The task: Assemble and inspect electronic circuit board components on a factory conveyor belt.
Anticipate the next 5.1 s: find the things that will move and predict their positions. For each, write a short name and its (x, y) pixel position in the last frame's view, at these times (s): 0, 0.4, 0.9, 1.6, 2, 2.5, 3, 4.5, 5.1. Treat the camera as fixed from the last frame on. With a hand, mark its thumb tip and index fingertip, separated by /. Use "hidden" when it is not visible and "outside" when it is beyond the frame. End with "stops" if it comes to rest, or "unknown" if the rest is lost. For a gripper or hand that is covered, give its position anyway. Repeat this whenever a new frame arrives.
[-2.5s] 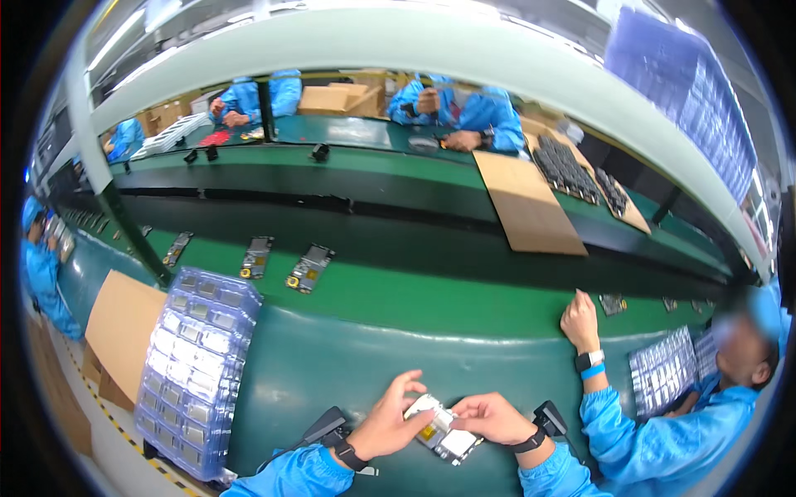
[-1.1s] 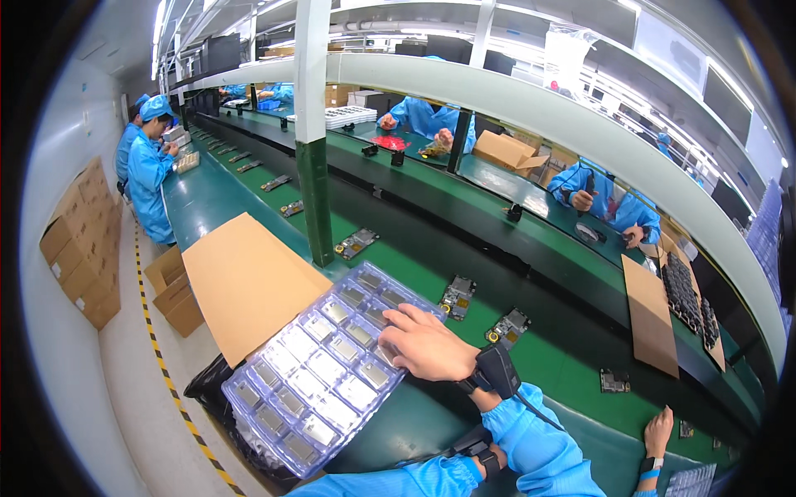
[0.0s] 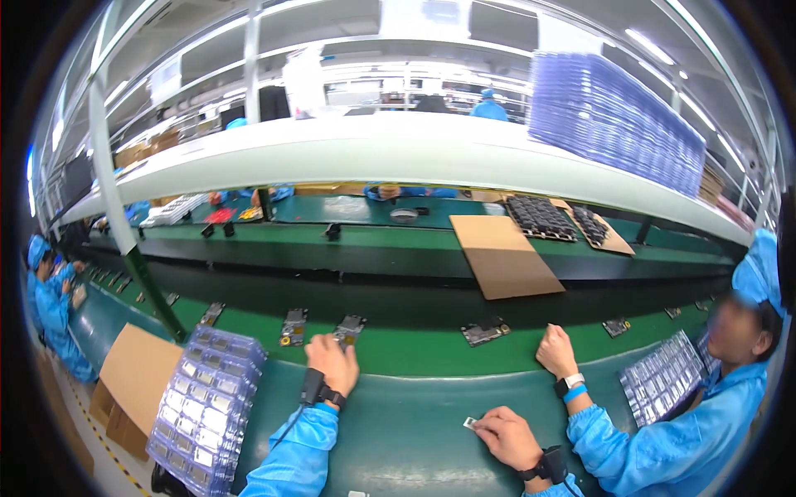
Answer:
circuit board with yellow ring: (348, 331) (353, 337) (419, 420) (417, 444) (413, 433) (405, 437) (406, 437) (411, 429) (424, 432)
small metal shield cover: (471, 424) (467, 427) (461, 426) (420, 447) (422, 445) (422, 452) hidden (422, 451) (427, 453)
left hand: (350, 349)/(333, 339) (338, 347)/(329, 338) (402, 420)/(404, 406) (412, 448)/(417, 450) (386, 429)/(411, 438) (397, 457)/(415, 438) (398, 460)/(417, 439) (410, 452)/(410, 439) (418, 456)/(418, 441)
right hand: (480, 431)/(478, 424) (476, 438)/(473, 431) (468, 432)/(468, 426) (424, 462)/(424, 451) (432, 457)/(434, 445) (432, 467)/(430, 453) unknown

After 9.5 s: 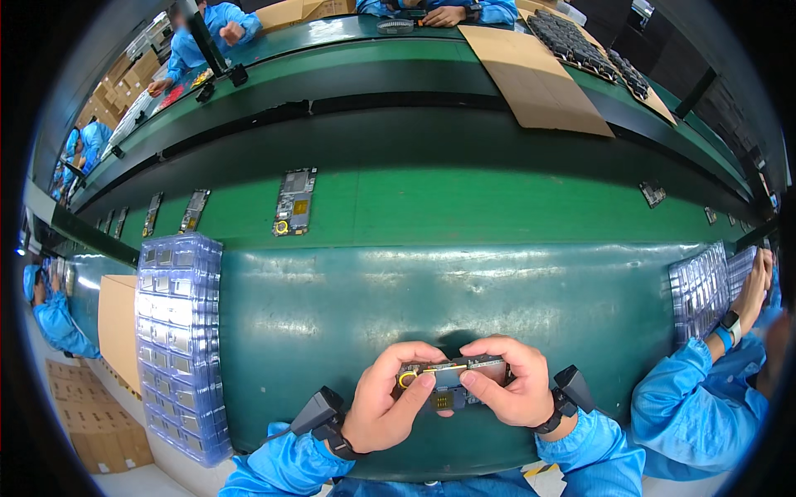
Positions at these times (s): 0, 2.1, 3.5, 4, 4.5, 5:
circuit board with yellow ring: (453, 380) (454, 384) (462, 348) (458, 342) (455, 344) (462, 345)
left hand: (430, 379)/(435, 354) (443, 397)/(439, 365) (431, 377)/(431, 372) (432, 385)/(443, 377) (425, 375)/(424, 367) (428, 378)/(440, 376)
right hand: (465, 381)/(465, 354) (470, 388)/(468, 358) (474, 427)/(469, 422) (472, 427)/(463, 421) (484, 424)/(475, 418) (473, 431)/(464, 427)

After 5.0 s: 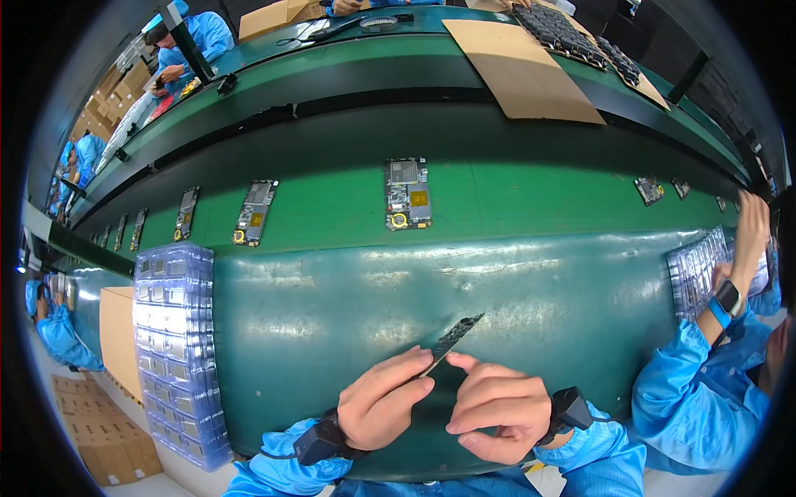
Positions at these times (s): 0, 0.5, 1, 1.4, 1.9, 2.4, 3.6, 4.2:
circuit board with yellow ring: (449, 343) (449, 345) (448, 342) (451, 344) (450, 340) (450, 342) (431, 368) (427, 382)
left hand: (417, 378)/(427, 375) (419, 375)/(427, 366) (417, 380)/(430, 373) (416, 379)/(430, 372) (416, 378)/(429, 369) (417, 380)/(431, 371) (420, 379)/(412, 346) (418, 390)/(419, 347)
right hand: (462, 431)/(452, 427) (464, 423)/(457, 419) (450, 425)/(444, 418) (458, 417)/(455, 410) (465, 413)/(459, 407) (442, 416)/(440, 407) (456, 387)/(458, 371) (456, 394)/(446, 386)

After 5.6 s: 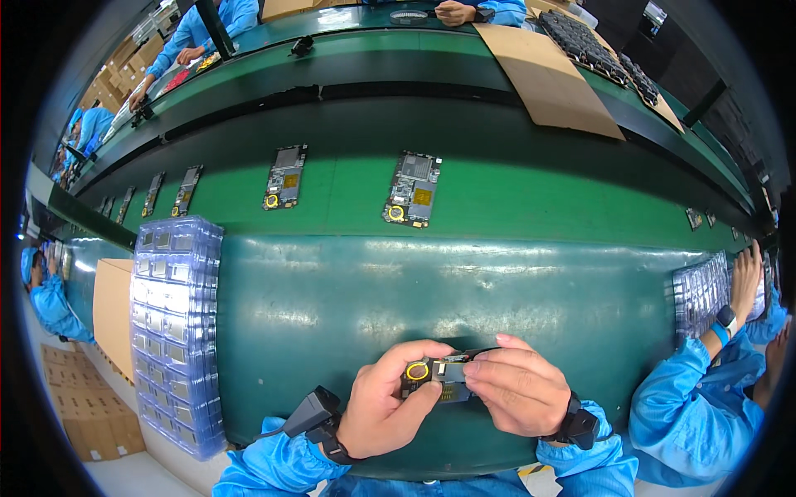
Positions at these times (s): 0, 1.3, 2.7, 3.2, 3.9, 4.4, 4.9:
small metal shield cover: (453, 372) (458, 375) (459, 375) (458, 377) (451, 378) (453, 385) (458, 393)
left hand: (434, 383)/(441, 349) (440, 375)/(443, 368) (428, 383)/(442, 334) (434, 381)/(443, 339) (432, 375)/(434, 355) (437, 383)/(437, 368) (445, 391)/(448, 376)

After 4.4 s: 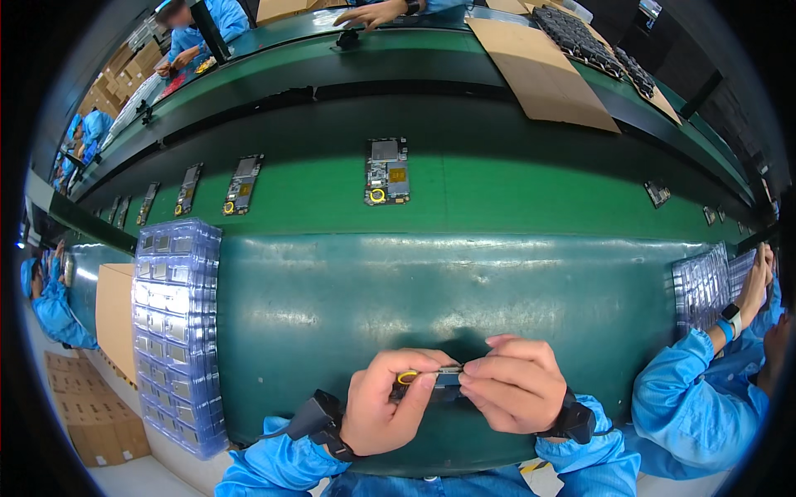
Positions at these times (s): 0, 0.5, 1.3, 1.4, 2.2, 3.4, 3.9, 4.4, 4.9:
circuit board with yellow ring: (448, 379) (455, 383) (455, 376) (455, 376) (436, 365) (435, 169) stops
small metal shield cover: (448, 379) (453, 387) (453, 365) (454, 365) (439, 362) hidden hidden hidden hidden
small metal shield cover: hidden hidden hidden hidden hidden hidden hidden (342, 263) (461, 298)
left hand: (432, 378)/(431, 362) (441, 385)/(442, 370) (436, 372)/(439, 333) (438, 374)/(441, 334) (431, 358)/(436, 326) (369, 234)/(357, 213) (368, 231)/(356, 214) (385, 244)/(371, 224) (325, 213)/(319, 202)
right hand: (470, 385)/(467, 375) (464, 385)/(467, 369) (461, 375)/(451, 350) (461, 376)/(452, 350) (447, 366)/(444, 355) (328, 272)/(324, 254) (195, 333)/(202, 326) (345, 278)/(339, 277) (470, 315)/(469, 303)

